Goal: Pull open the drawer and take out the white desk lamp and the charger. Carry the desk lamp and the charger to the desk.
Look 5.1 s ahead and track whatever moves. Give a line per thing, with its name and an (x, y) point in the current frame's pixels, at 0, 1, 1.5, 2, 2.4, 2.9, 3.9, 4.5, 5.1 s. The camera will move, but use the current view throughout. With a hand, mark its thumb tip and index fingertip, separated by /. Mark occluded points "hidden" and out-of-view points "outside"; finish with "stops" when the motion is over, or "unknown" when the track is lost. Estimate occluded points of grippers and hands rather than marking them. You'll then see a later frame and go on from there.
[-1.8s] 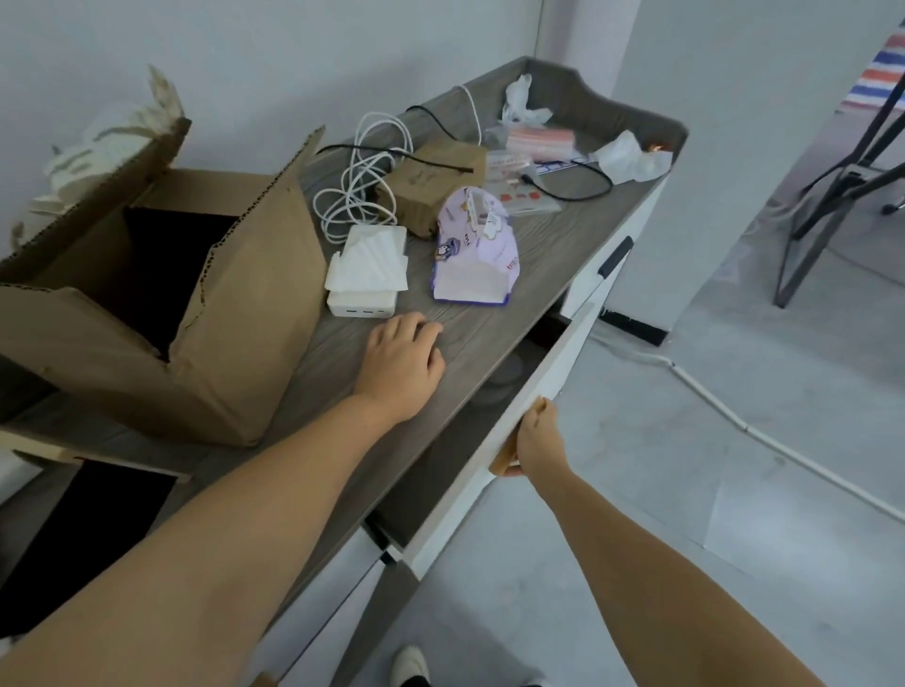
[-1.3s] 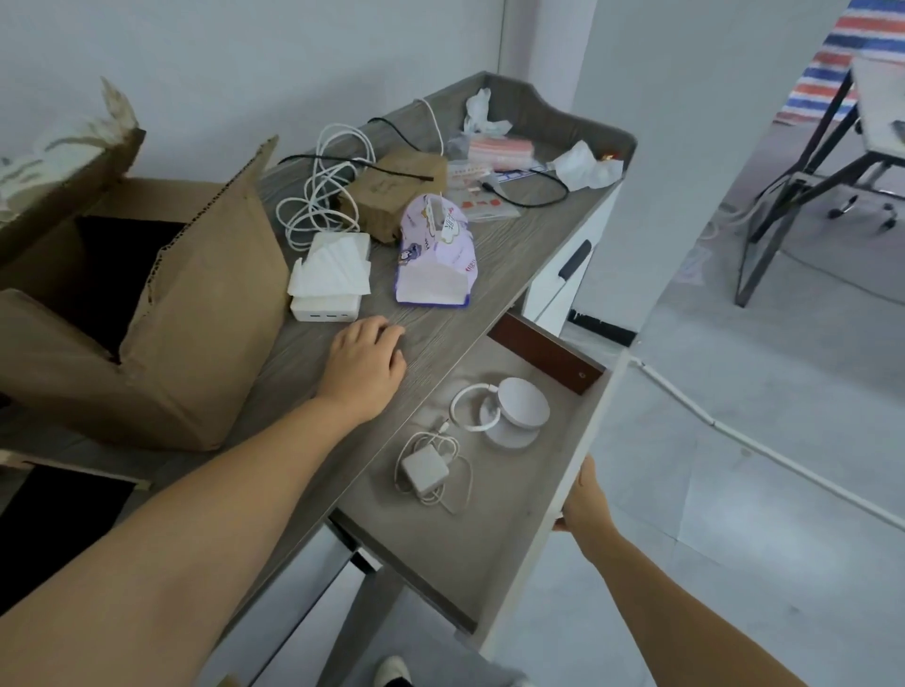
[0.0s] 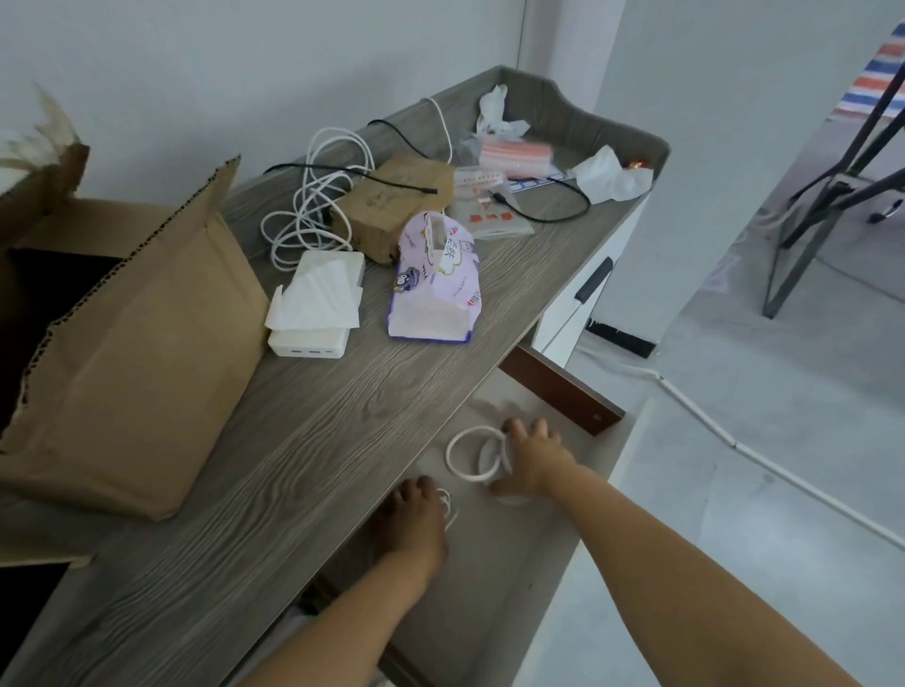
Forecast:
white-fronted drawer with wooden handle: (498, 538) (498, 538) (469, 525) (443, 498) (426, 470) (475, 464) hidden hidden hidden
white gooseneck desk lamp: (498, 459) (680, 521) (623, 551) (567, 483) (494, 432) (829, 463) outside outside outside
white charger with cable: (428, 509) (473, 378) (414, 391) (419, 393) (417, 391) (695, 387) outside outside outside
left hand: (431, 530)/(424, 486) (483, 386)/(480, 356) (427, 404)/(421, 377) (427, 405)/(424, 382) (428, 407)/(425, 377) (675, 408)/(673, 385) outside outside outside
right hand: (490, 490)/(506, 426) (683, 494)/(691, 489) (608, 498)/(603, 512) (557, 438)/(568, 455) (498, 401)/(509, 421) (843, 441)/(875, 438) outside outside outside

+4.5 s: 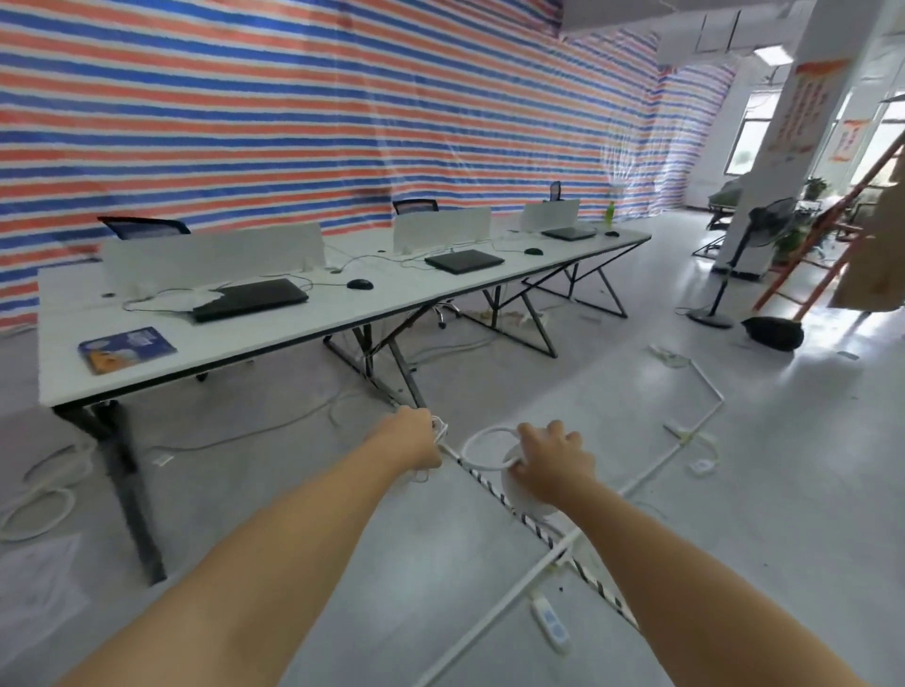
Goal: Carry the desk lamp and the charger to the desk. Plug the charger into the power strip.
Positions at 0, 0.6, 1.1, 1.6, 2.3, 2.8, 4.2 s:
white gooseneck desk lamp: (518, 472) (493, 337) (521, 294) (546, 265) (589, 244) (588, 240) (548, 241)
white charger with cable: (426, 443) (445, 323) (480, 280) (513, 259) (559, 241) (563, 240) (535, 246)
left hand: (432, 455)/(422, 430) (447, 328)/(444, 321) (481, 283)/(480, 280) (516, 262)/(514, 259) (561, 242)/(559, 240) (568, 240)/(562, 239) (538, 247)/(532, 245)
right hand: (513, 458)/(525, 439) (489, 329)/(496, 325) (520, 288)/(527, 287) (545, 261)/(549, 259) (587, 240)/(591, 240) (586, 236)/(588, 238) (547, 241)/(542, 239)

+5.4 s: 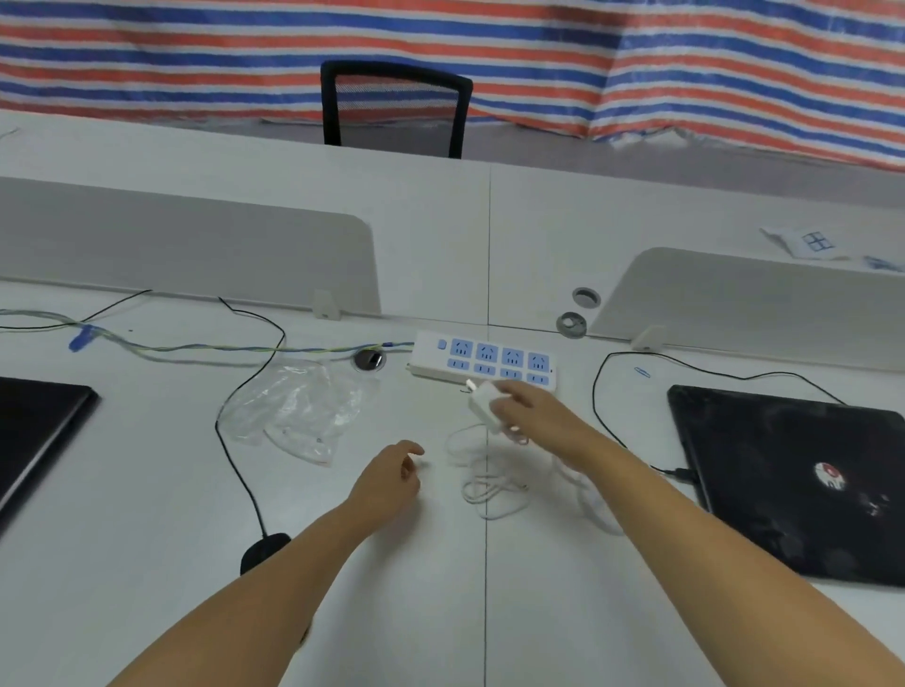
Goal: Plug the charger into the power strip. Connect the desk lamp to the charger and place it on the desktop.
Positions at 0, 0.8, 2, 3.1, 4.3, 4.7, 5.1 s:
white gooseneck desk lamp: (594, 496) (594, 496) (594, 496) (618, 486) (641, 416) (646, 433) (669, 424)
white charger with cable: (489, 407) (616, 212) (512, 353) (532, 363) (579, 361) (590, 379) (595, 383)
left hand: (409, 477)/(424, 451) (456, 490)/(463, 512) (479, 487)/(497, 481) (530, 469)/(534, 486) (591, 407)/(588, 447) (609, 422)/(600, 469) (622, 418)/(610, 462)
right hand: (491, 404)/(480, 397) (603, 232)/(615, 209) (525, 357)/(522, 359) (655, 519)/(675, 479) (630, 444)/(650, 396) (643, 465)/(664, 403) (647, 460)/(721, 395)

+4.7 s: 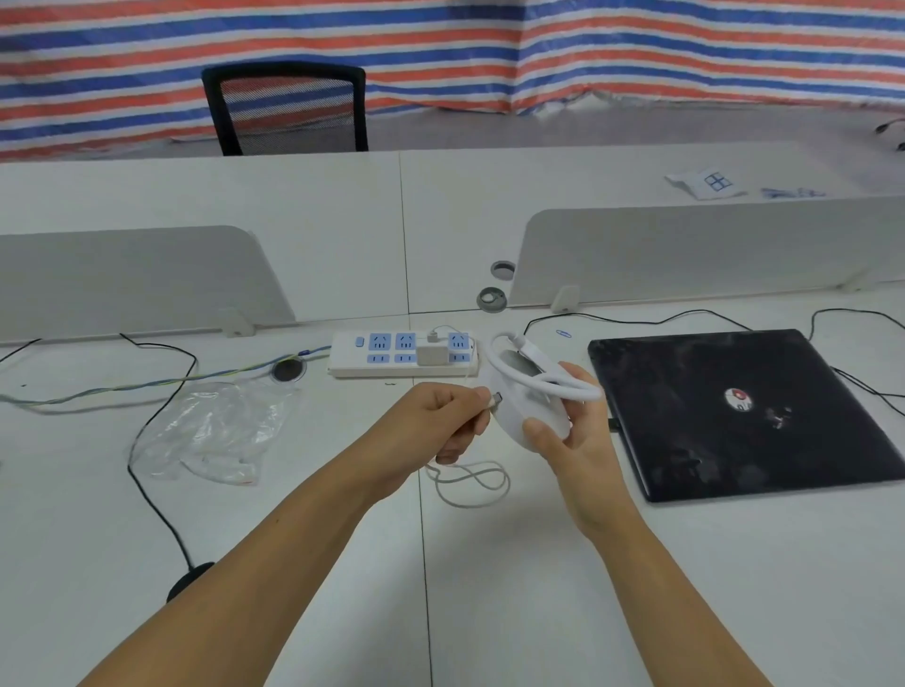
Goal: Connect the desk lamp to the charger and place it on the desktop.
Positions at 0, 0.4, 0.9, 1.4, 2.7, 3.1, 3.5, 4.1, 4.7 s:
white gooseneck desk lamp: (533, 392) (543, 379) (552, 376) (576, 404) (537, 454) (544, 415) (559, 395) stops
left hand: (486, 389)/(474, 436) (495, 383)/(481, 428) (504, 386)/(483, 430) (476, 450)/(465, 461) (565, 457)/(560, 397) (572, 411)/(586, 344) (603, 392)/(630, 300) (598, 400)/(636, 306) (544, 555)/(534, 527)
right hand: (519, 424)/(547, 360) (520, 419)/(581, 343) (516, 430)/(590, 336) (542, 424)/(625, 371) (515, 470)/(577, 431) (513, 468)/(570, 431) (514, 465)/(571, 430) (512, 467)/(575, 427) (577, 504)/(595, 467)

